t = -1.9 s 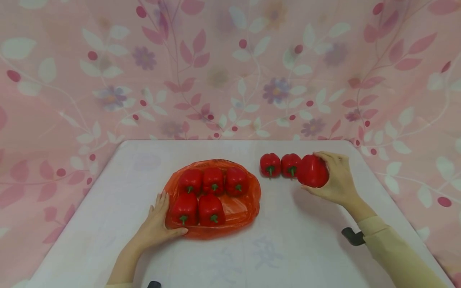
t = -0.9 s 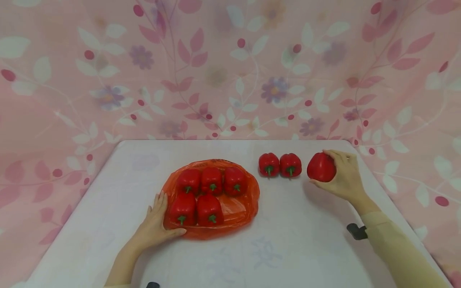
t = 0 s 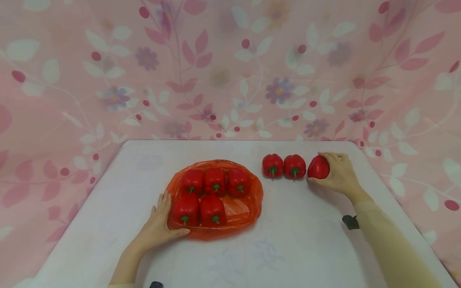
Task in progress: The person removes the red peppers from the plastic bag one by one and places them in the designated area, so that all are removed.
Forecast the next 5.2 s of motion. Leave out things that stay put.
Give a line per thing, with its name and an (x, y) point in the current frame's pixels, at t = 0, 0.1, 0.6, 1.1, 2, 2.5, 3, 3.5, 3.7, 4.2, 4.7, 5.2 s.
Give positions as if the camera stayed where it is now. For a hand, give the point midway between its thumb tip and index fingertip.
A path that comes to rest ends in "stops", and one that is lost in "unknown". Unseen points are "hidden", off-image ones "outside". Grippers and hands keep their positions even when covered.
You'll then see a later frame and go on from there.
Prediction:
right hand: (316, 167) (316, 167) (315, 166) (313, 165) (315, 165) (313, 165) (302, 166) (285, 169) (277, 172) (257, 178) (241, 180) (228, 183)

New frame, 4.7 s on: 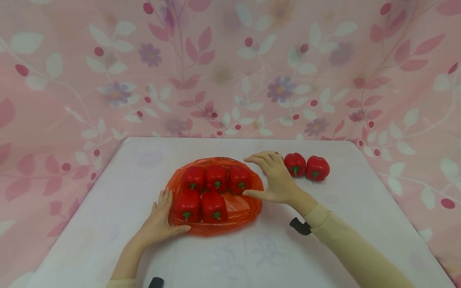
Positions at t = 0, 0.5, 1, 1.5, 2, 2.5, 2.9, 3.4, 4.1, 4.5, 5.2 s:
red bell pepper: (214, 206) (214, 206) (214, 206) (214, 206) (214, 206) (212, 205) (212, 202) (216, 193) (231, 181) (240, 178) (258, 174)
right hand: (243, 177) (230, 180) (216, 188) (208, 196) (207, 200) (204, 206) (205, 204) (209, 193) (226, 181) (235, 178) (252, 173)

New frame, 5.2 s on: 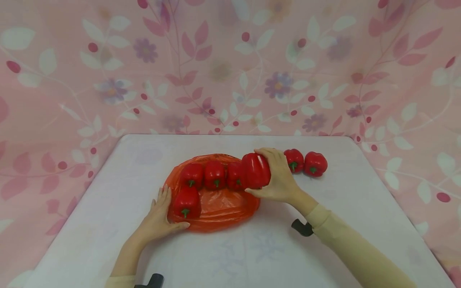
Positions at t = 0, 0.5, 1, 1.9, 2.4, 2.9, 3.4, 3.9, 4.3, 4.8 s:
red bell pepper: (256, 171) (263, 170) (278, 171) (287, 173) (279, 182) (276, 184) stops
right hand: (250, 170) (259, 170) (274, 171) (283, 173) (276, 182) (272, 182) (272, 178) (270, 175) (264, 176) (250, 175)

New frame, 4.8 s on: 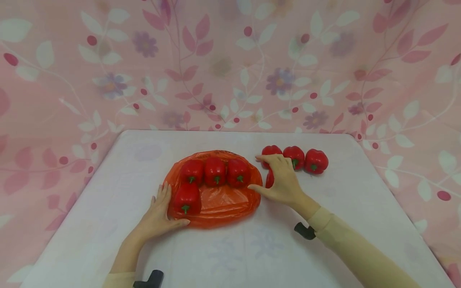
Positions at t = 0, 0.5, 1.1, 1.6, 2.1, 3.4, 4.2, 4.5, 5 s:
red bell pepper: (187, 199) (187, 199) (187, 199) (187, 199) (187, 199) (186, 196) (188, 195) (191, 187) (198, 180)
right hand: (251, 173) (237, 174) (222, 177) (212, 177) (198, 181) (180, 193) (183, 193) (185, 185) (191, 179)

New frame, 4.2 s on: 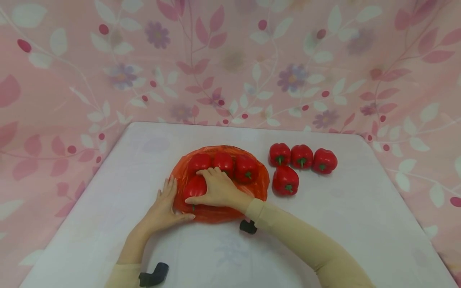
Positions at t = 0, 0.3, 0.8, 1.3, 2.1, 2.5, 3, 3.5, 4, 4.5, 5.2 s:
red bell pepper: (195, 190) (198, 182) (206, 175) (218, 171) (235, 171) (247, 169) (260, 169) (272, 169) (282, 170) (288, 170) (303, 173)
right hand: (190, 187) (193, 180) (200, 174) (212, 170) (230, 171) (243, 170) (256, 168) (268, 168) (279, 170) (286, 169) (301, 171)

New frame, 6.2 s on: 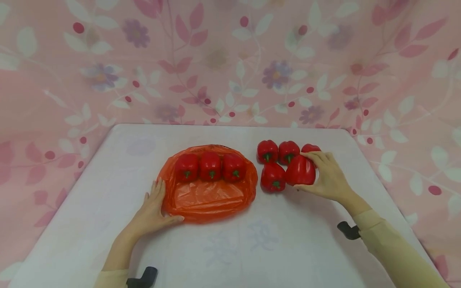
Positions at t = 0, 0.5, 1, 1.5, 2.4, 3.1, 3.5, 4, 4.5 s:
right hand: (299, 171) (299, 174) (292, 176) (293, 173) (281, 170) (266, 166) (255, 163) (244, 160) (233, 156)

